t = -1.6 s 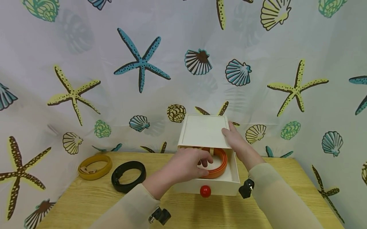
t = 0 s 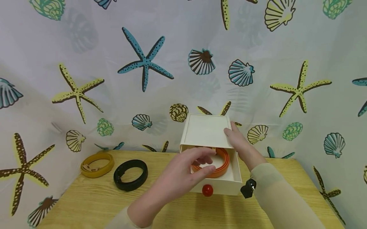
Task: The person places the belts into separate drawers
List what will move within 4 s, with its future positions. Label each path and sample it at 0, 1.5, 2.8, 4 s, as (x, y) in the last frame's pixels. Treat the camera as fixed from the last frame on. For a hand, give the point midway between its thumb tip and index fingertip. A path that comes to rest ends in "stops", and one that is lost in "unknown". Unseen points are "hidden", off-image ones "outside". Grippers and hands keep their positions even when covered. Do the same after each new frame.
left hand: (203, 156) (201, 180) (201, 195) (199, 187)

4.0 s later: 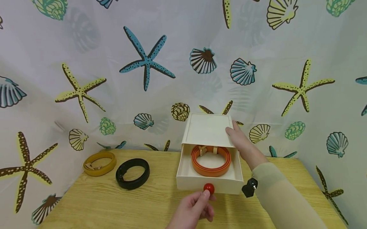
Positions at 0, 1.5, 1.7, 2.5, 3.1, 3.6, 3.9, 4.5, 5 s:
coiled orange belt: (211, 161) (210, 156) (211, 154) (210, 149) (210, 147) hidden hidden hidden hidden
white drawer with red knob: (209, 181) (208, 172) (208, 170) (209, 161) (209, 156) (210, 153) stops
left hand: (201, 186) (199, 177) (199, 175) (200, 165) (200, 158) (201, 155) stops

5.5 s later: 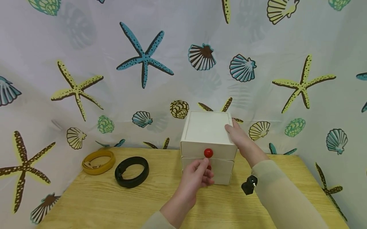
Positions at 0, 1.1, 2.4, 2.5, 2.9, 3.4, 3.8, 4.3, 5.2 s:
white drawer with red knob: (211, 166) (211, 166) (208, 165) (208, 165) (208, 165) (207, 165) (205, 169) (205, 172) (207, 176)
left hand: (198, 157) (195, 167) (197, 164) (197, 164) (198, 164) (198, 164) (197, 167) (197, 171) (197, 178)

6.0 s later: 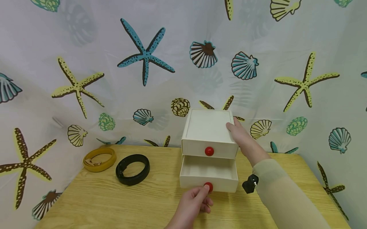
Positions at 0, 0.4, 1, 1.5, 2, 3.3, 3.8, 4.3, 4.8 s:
white drawer with red knob: (209, 179) (209, 182) (210, 186) (208, 189) stops
left hand: (199, 182) (199, 187) (199, 192) (197, 195) (197, 198) (192, 197) (183, 195) (169, 192) (154, 183)

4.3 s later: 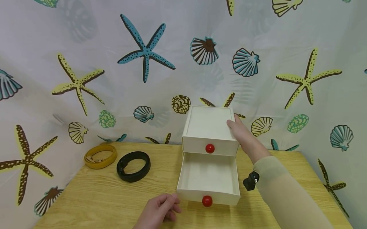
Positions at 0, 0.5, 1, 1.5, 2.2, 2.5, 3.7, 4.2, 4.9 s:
left hand: (170, 189) (155, 180) (145, 166) (137, 159) (137, 158) (138, 159) (140, 162) (140, 163) (140, 165)

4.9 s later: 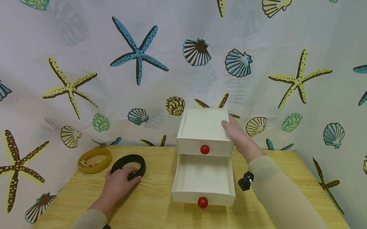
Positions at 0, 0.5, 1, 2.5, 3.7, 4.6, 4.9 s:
coiled black belt: (128, 169) (129, 169) (128, 168) (135, 162) (150, 159) (162, 164) (168, 167)
left hand: (135, 168) (135, 168) (134, 167) (138, 160) (152, 161) (162, 170) (167, 173)

